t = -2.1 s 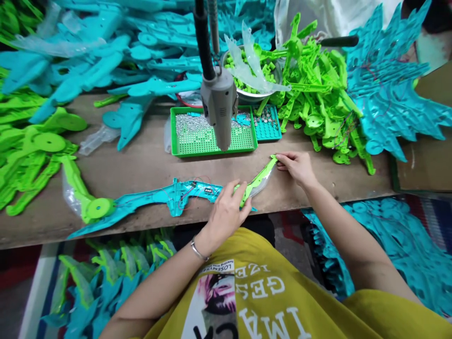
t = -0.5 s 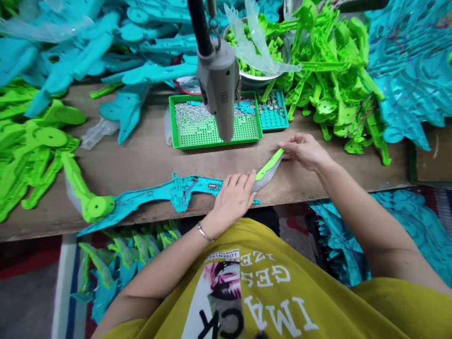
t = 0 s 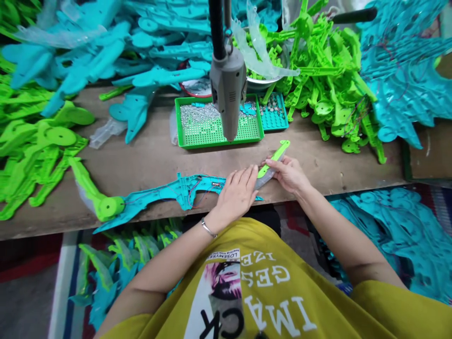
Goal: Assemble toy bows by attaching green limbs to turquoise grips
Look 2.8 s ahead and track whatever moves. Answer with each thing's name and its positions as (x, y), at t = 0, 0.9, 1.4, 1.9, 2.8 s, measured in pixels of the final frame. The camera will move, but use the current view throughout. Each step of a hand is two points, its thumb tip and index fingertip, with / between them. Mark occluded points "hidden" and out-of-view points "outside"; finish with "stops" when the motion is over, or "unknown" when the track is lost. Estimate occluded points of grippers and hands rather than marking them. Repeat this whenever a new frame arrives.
green bow limb with clear blade: (269, 165) (269, 167) (272, 168) (263, 167) (257, 172)
turquoise bow grip with green limb attached: (184, 190) (189, 193) (188, 185) (184, 191) (172, 200)
left hand: (256, 191)/(258, 168) (245, 184)/(245, 180) (247, 183)/(248, 180) (240, 184)/(242, 181) (169, 160)/(170, 158)
right hand: (266, 161)/(268, 159) (258, 171)/(266, 164) (242, 194)/(248, 183) (244, 183)/(245, 183) (262, 187)/(264, 166)

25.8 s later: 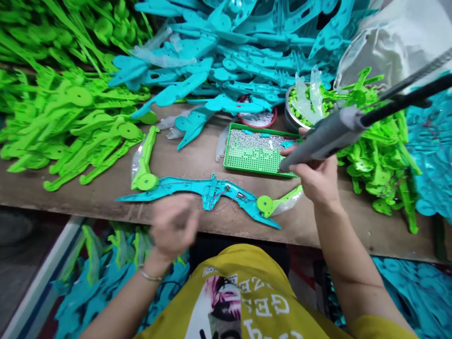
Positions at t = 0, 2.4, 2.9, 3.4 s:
gray electric screwdriver: (325, 137) (315, 209) (343, 142) (334, 138)
right hand: (284, 163)/(296, 137) (271, 217)/(274, 208) (306, 138)/(306, 137) (298, 139)/(304, 135)

